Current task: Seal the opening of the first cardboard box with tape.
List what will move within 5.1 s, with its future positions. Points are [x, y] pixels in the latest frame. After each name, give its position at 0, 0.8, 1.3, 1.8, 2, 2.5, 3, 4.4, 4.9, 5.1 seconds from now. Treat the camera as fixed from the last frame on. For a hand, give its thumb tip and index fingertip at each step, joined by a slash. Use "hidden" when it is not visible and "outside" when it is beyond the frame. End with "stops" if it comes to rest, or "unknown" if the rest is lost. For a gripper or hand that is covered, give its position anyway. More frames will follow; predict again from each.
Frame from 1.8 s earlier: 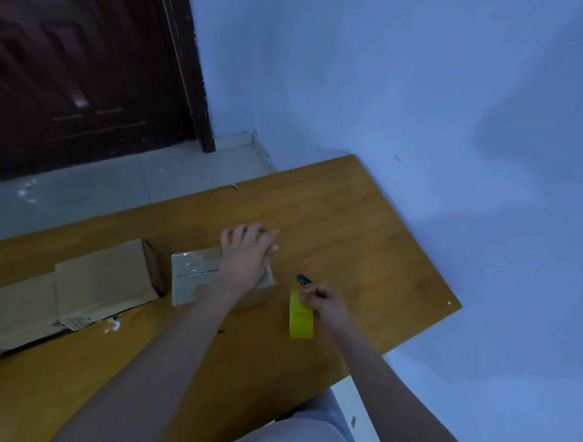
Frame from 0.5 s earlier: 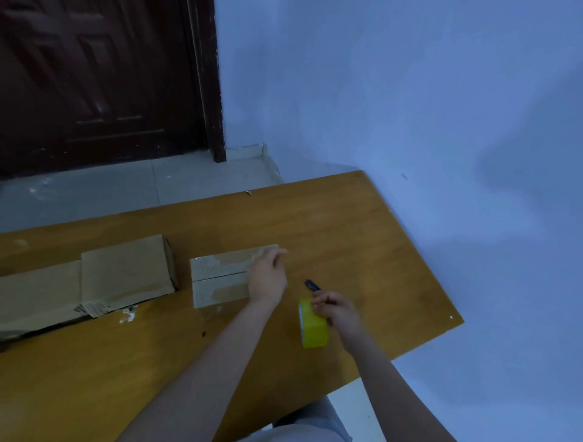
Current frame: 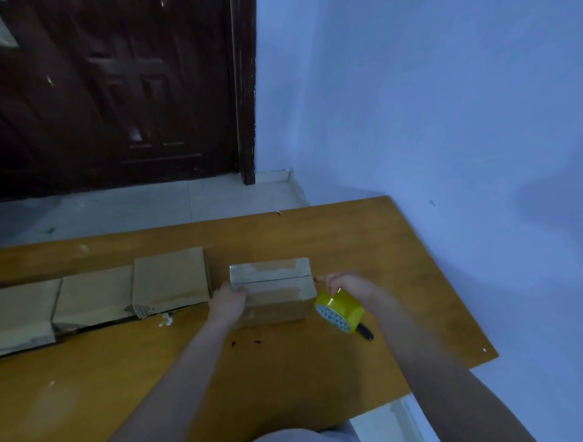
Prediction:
small cardboard box: [271, 287] [276, 286] [282, 293] stops
yellow tape roll: [339, 335] [338, 325] [358, 314] [327, 273] [313, 263] [300, 233] [339, 265] [334, 276] stops
left hand: [242, 284]/[236, 290] [240, 311]/[229, 284] [224, 295]/[220, 281] [313, 241]/[297, 254] [287, 234]/[279, 250] [267, 231]/[283, 242] [238, 253]/[245, 261] [220, 277]/[227, 275] [233, 290]/[237, 297] unknown

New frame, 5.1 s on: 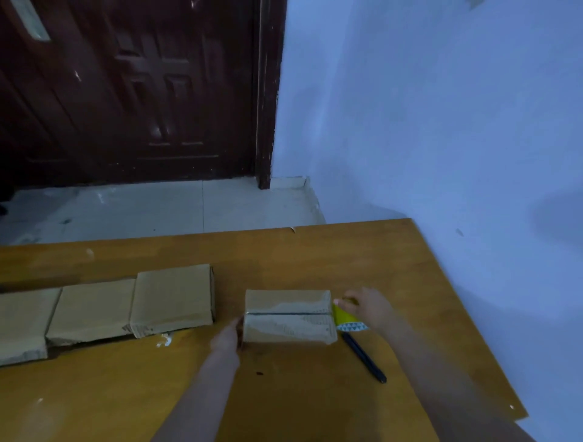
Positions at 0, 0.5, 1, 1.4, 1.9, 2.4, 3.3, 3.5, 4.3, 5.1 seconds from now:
small cardboard box: [288, 318] [285, 325] [274, 321] [278, 316] [274, 310] [274, 310] [271, 310] [272, 310] [271, 308] [264, 368]
yellow tape roll: [350, 317] [333, 376] [315, 384] [312, 385] [318, 400] [321, 400] [318, 400] [318, 399] [330, 410] [364, 331]
black utility knife: [363, 357] [363, 357] [363, 357] [363, 357] [363, 357] [363, 354] [358, 346] [366, 346] [371, 350] [371, 350]
right hand: [334, 299]/[351, 313] [334, 347]/[344, 369] [314, 371]/[314, 379] [309, 369]/[309, 379] [311, 377]/[307, 387] [353, 348]/[364, 328] [369, 353]/[360, 350] [370, 351]/[366, 341] [323, 392]/[327, 396] [357, 309]/[360, 313]

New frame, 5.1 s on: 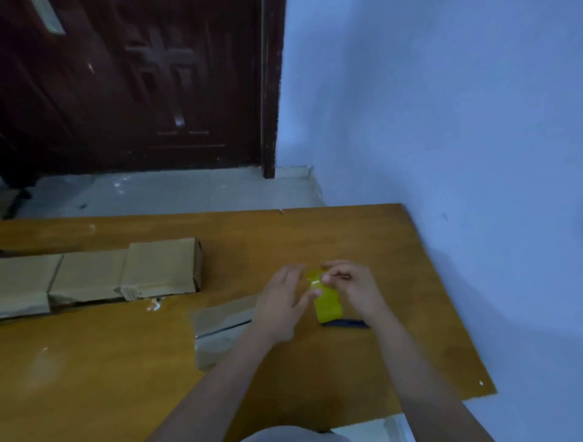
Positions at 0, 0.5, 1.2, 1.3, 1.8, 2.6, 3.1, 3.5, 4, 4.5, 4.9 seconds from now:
small cardboard box: [237, 330] [250, 327] [250, 327] [250, 327] [250, 327] [250, 327] [253, 329] [243, 307] stops
yellow tape roll: [325, 297] [293, 270] [300, 357] [296, 357] [297, 358] [298, 366] [297, 362] [276, 368] [280, 365] [277, 374] [276, 369]
left hand: [317, 283]/[305, 265] [263, 247]/[258, 257] [282, 272]/[276, 282] [280, 274]/[274, 285] [275, 274]/[272, 286] [275, 274]/[274, 286] [271, 287]/[266, 294] [284, 257]/[283, 250] [287, 333]/[280, 306] [284, 351]/[275, 307] [284, 351]/[276, 305]
right hand: [321, 278]/[322, 281] [307, 249]/[296, 253] [301, 330]/[315, 357] [296, 330]/[311, 355] [291, 325]/[308, 348] [292, 334]/[306, 356] [293, 334]/[304, 356] [277, 341]/[276, 364] [277, 359]/[277, 368] [275, 349]/[280, 364] [347, 333]/[346, 308]

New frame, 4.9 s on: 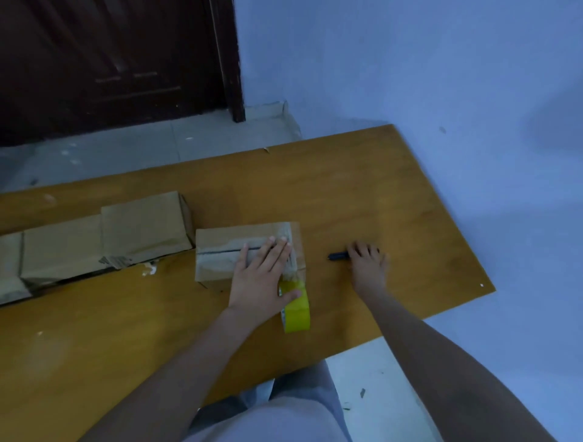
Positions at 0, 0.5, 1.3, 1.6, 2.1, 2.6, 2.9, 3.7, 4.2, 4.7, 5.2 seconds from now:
yellow tape roll: [295, 307] [296, 309] [296, 309] [292, 309] [335, 304] [322, 279] [316, 284] [331, 298] [338, 307] [343, 293] [334, 295]
black utility knife: [351, 254] [324, 288] [333, 256] stops
left hand: [301, 290]/[283, 247] [302, 290]/[283, 248] [304, 287]/[283, 248] [302, 288]/[284, 249] [293, 274]/[284, 247] [291, 278]/[285, 246] [291, 278]/[285, 246] [291, 271]/[283, 245] [289, 276]/[281, 246] [303, 239]/[287, 214] [293, 218]/[288, 213]
right hand: [356, 263]/[351, 239] [334, 290]/[330, 289] [301, 284]/[297, 284] [297, 290]/[298, 292] [334, 282]/[336, 288] [317, 271]/[324, 274] [308, 274]/[316, 278] [327, 284]/[333, 289] [334, 291]/[342, 296] [339, 264]/[343, 270] [329, 268]/[332, 272]

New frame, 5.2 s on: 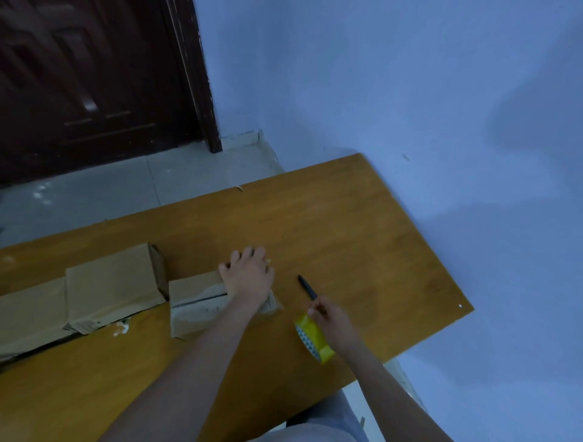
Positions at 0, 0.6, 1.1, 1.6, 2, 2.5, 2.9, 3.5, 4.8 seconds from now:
small cardboard box: [220, 301] [222, 299] [222, 301] [222, 301] [245, 278] [237, 276] [233, 302] stops
yellow tape roll: [315, 338] [314, 337] [315, 341] [316, 344] [327, 336] [330, 338] [315, 321] [286, 295] [285, 354]
left hand: [268, 261]/[263, 256] [274, 259]/[276, 243] [279, 317]/[279, 299] [279, 295]/[283, 267] [226, 337]/[251, 336] [245, 316]/[226, 265] [274, 287]/[260, 249] [267, 247]/[259, 259] [261, 242]/[256, 251]
right hand: [308, 309]/[311, 314] [307, 308]/[310, 314] [310, 310]/[313, 316] [312, 313]/[311, 317] [326, 307]/[323, 311] [329, 307]/[329, 315] [308, 286]/[315, 293] [284, 267]/[293, 236] [273, 329]/[288, 355]

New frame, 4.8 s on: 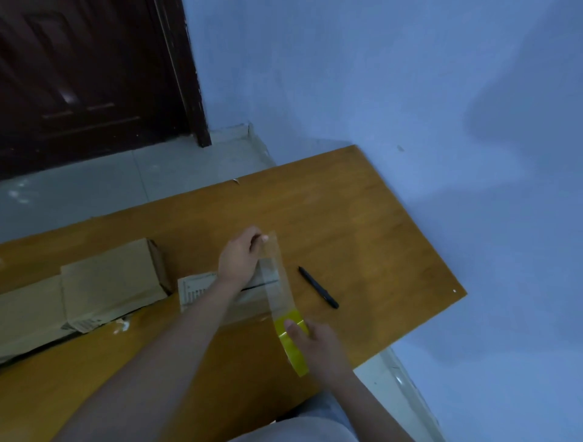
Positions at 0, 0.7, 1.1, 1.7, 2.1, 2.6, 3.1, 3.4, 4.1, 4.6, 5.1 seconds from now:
small cardboard box: [237, 293] [237, 293] [237, 293] [237, 293] [226, 289] stops
yellow tape roll: [294, 343] [293, 340] [287, 337] [284, 336] [281, 335] [281, 351] [284, 356] [284, 355] [281, 357] stops
black utility knife: [318, 287] [318, 287] [318, 287] [318, 287] [318, 287] [318, 287] [318, 287] [318, 287] [331, 313] [302, 328] [337, 324]
left hand: [264, 234]/[259, 243] [266, 234]/[262, 239] [269, 245]/[265, 253] [254, 237]/[254, 238] [269, 279]/[262, 274] [288, 318]/[258, 277] [283, 335]/[259, 275] [285, 330]/[259, 275] [290, 335]/[268, 271] [292, 328]/[266, 268] [292, 327]/[267, 266]
right hand: [283, 318]/[295, 344] [285, 319]/[297, 345] [279, 310]/[279, 332] [279, 311]/[277, 332] [277, 323]/[271, 334] [276, 329]/[273, 349] [287, 292]/[276, 277] [285, 297]/[271, 290] [332, 313]/[319, 301] [299, 317]/[293, 303] [305, 313]/[299, 304]

